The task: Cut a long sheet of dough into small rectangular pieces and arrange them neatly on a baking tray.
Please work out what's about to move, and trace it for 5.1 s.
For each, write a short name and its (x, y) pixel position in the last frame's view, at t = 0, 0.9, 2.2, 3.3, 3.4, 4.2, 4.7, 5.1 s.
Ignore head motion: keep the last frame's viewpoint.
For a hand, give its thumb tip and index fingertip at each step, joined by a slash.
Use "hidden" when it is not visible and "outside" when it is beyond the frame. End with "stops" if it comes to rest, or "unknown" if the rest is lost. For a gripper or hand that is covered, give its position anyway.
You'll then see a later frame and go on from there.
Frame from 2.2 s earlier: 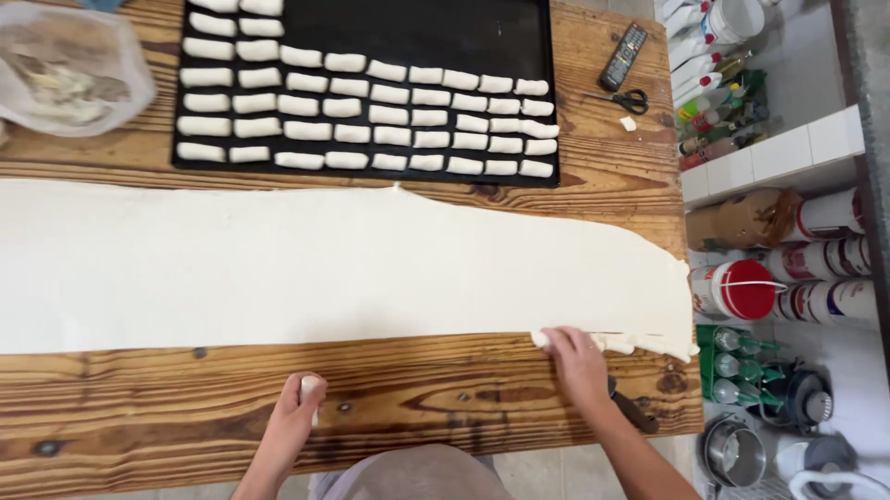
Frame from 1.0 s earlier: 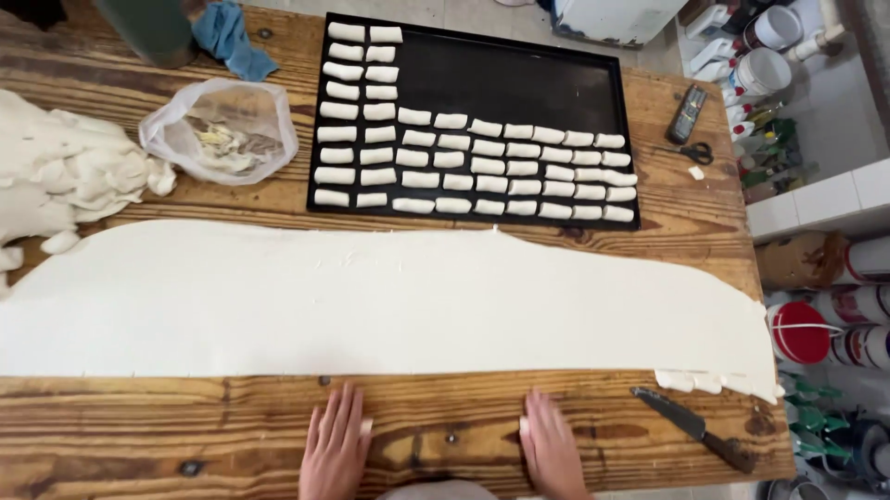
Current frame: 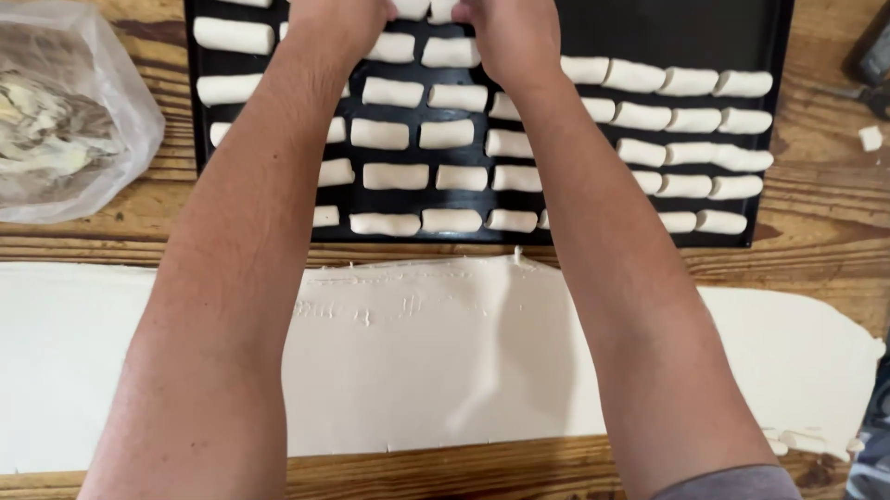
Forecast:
small dough roll: (444, 8) (472, 18) stops
small dough roll: (737, 445) (737, 445) outside (460, 465) (493, 371) (549, 29) hidden hidden
small dough roll: (777, 451) (777, 451) outside (663, 435) (668, 355) hidden hidden hidden
small dough roll: (814, 449) (814, 449) (814, 449) (814, 449) (814, 449) (814, 449) (814, 449) (811, 428)
left hand: (380, 45)/(389, 26) (355, 498)/(349, 482) outside (469, 471)/(462, 435) (498, 399)/(490, 349) (505, 30)/(535, 22) unknown
right hand: (481, 14)/(484, 12) outside outside (675, 454)/(649, 414) (678, 364)/(661, 340) unknown

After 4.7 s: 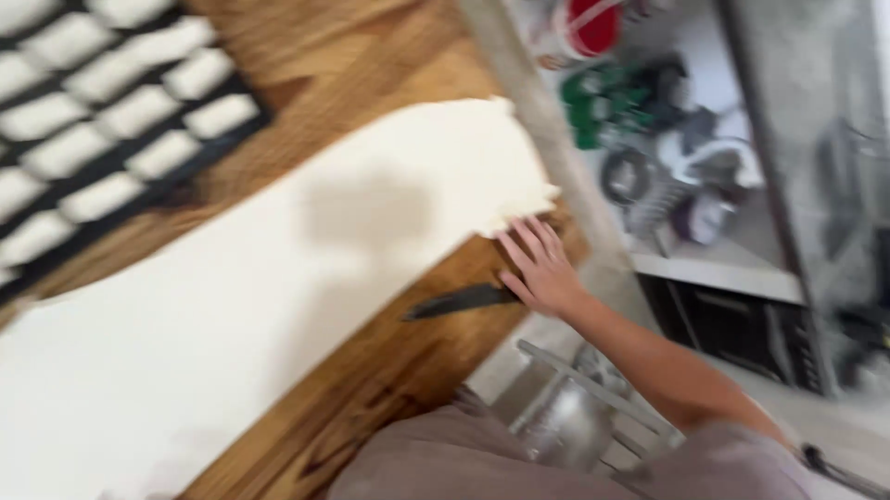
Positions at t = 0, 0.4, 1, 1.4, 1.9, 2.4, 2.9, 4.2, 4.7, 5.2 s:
small dough roll: (496, 226) (497, 210) (340, 435) (356, 395) (334, 433) outside outside outside outside outside
small dough roll: hidden hidden hidden (368, 381) (354, 423) (373, 435) hidden outside outside outside
right hand: (494, 275)/(488, 235) (502, 221)/(499, 197) (362, 432)/(344, 419) (385, 379)/(373, 364) (354, 434)/(343, 418) (387, 453)/(365, 443) (363, 455)/(340, 444) outside outside outside

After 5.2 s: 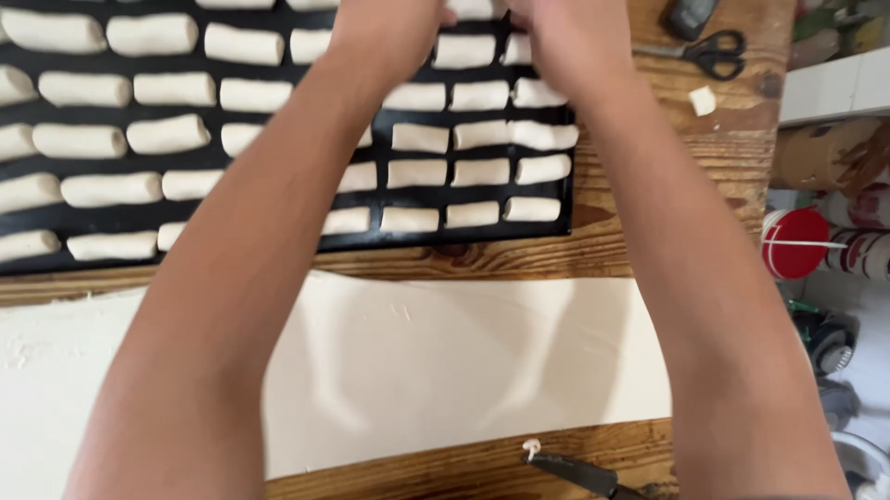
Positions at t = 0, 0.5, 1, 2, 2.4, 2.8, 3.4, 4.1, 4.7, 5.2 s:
long dough sheet: (334, 375) (334, 375) (334, 375) (334, 375) (334, 375) outside outside outside outside outside
small dough roll: (470, 7) (439, 1) outside stops
tiny curled dough scrap: (531, 449) (510, 430) (488, 412) outside outside stops
left hand: (444, 24)/(419, 33) outside/(317, 488) outside outside outside outside outside outside outside outside
right hand: (543, 22)/(522, 19) (544, 475)/(528, 455) (490, 450)/(486, 427) outside outside outside outside outside outside outside

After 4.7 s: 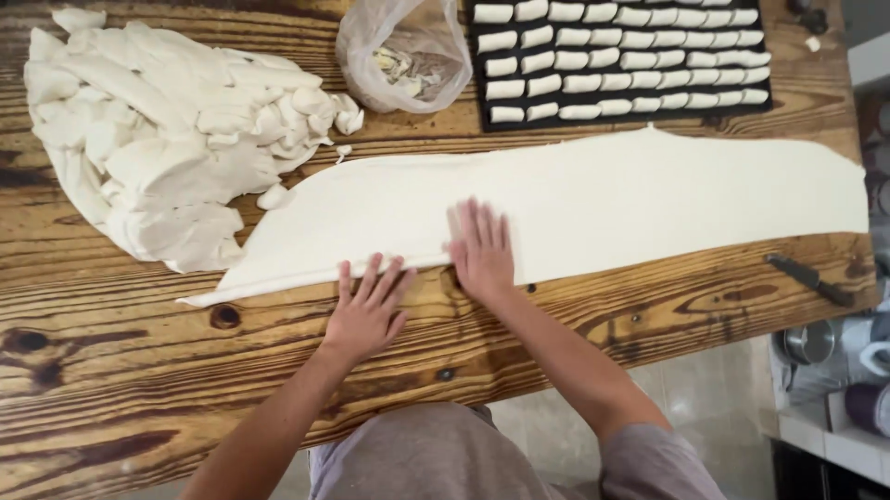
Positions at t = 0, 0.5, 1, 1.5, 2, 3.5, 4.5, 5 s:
long dough sheet: (563, 208) (567, 206) (577, 203) (593, 199) (601, 184) (656, 181) (682, 186) (723, 173)
left hand: (408, 314)/(416, 271) (461, 297)/(466, 260) (494, 282)/(496, 244) (578, 278)/(582, 244) (615, 254)/(625, 220) (735, 242)/(746, 211) (742, 246)/(744, 215) (777, 236)/(773, 205)
right hand: (449, 251)/(457, 212) (493, 274)/(491, 240) (550, 229)/(563, 194) (598, 270)/(596, 233) (646, 216)/(653, 184) (774, 209)/(777, 180) (791, 216)/(790, 185) (817, 192)/(826, 163)

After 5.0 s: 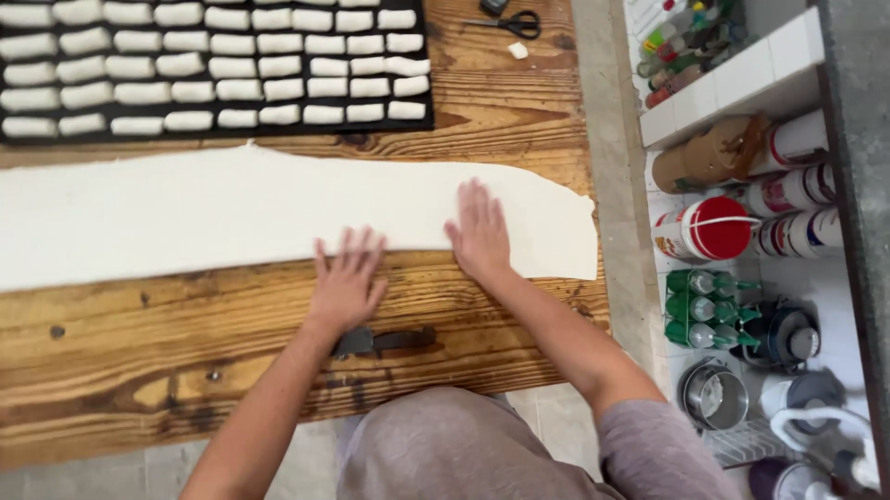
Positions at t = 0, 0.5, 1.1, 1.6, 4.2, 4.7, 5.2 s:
long dough sheet: (250, 208) (286, 205) (305, 199) (290, 209) (289, 199) stops
wooden-handled knife: (367, 340) (367, 340) (367, 340) (367, 340) outside (51, 273) (444, 245)
left hand: (389, 287)/(391, 248) (455, 281)/(467, 244) (508, 248)/(511, 210) (506, 252)/(517, 220) unknown
right hand: (443, 233)/(454, 197) (480, 276)/(488, 233) (567, 214)/(583, 179) (557, 219)/(551, 189) outside (220, 249)/(191, 247) (518, 236)/(474, 234)

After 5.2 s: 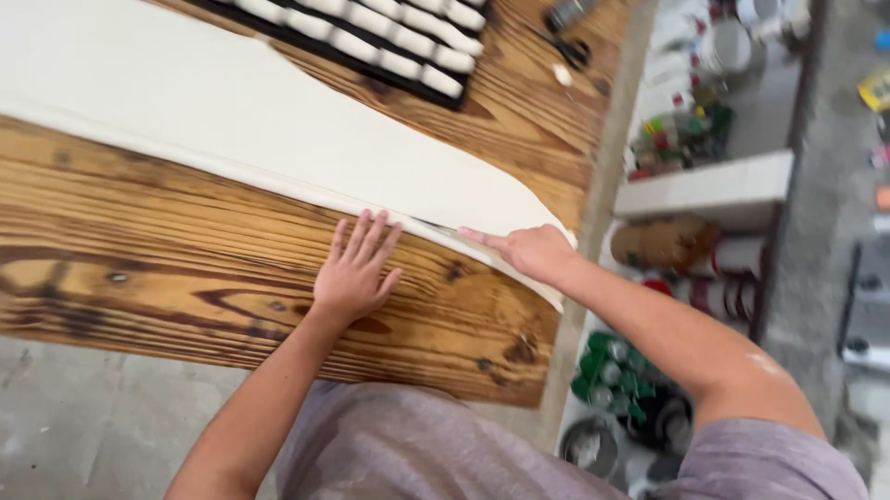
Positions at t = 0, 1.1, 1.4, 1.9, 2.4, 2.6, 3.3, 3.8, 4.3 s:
wooden-handled knife: (445, 228) (587, 313) (584, 348) (592, 293) (381, 325) (323, 326) (561, 295) (645, 302) (639, 323)
thin dough trimming: hidden (579, 292) (579, 292) (567, 291) (556, 290) (550, 289) (531, 287) (590, 288) (586, 320)
left hand: (403, 273)/(400, 227) (552, 306)/(566, 276) (513, 307)/(520, 268) (414, 268)/(429, 232) (310, 301)/(329, 287) (219, 320)/(232, 303) (381, 315)/(398, 299) (539, 311)/(565, 289) (554, 291)/(567, 269)
right hand: (505, 250)/(462, 231) (547, 348)/(573, 312) (560, 364)/(580, 333) (570, 290)/(572, 296) (388, 307)/(400, 315) (343, 320)/(355, 329) (512, 285)/(550, 302) (607, 298)/(631, 308) (596, 325)/(621, 323)

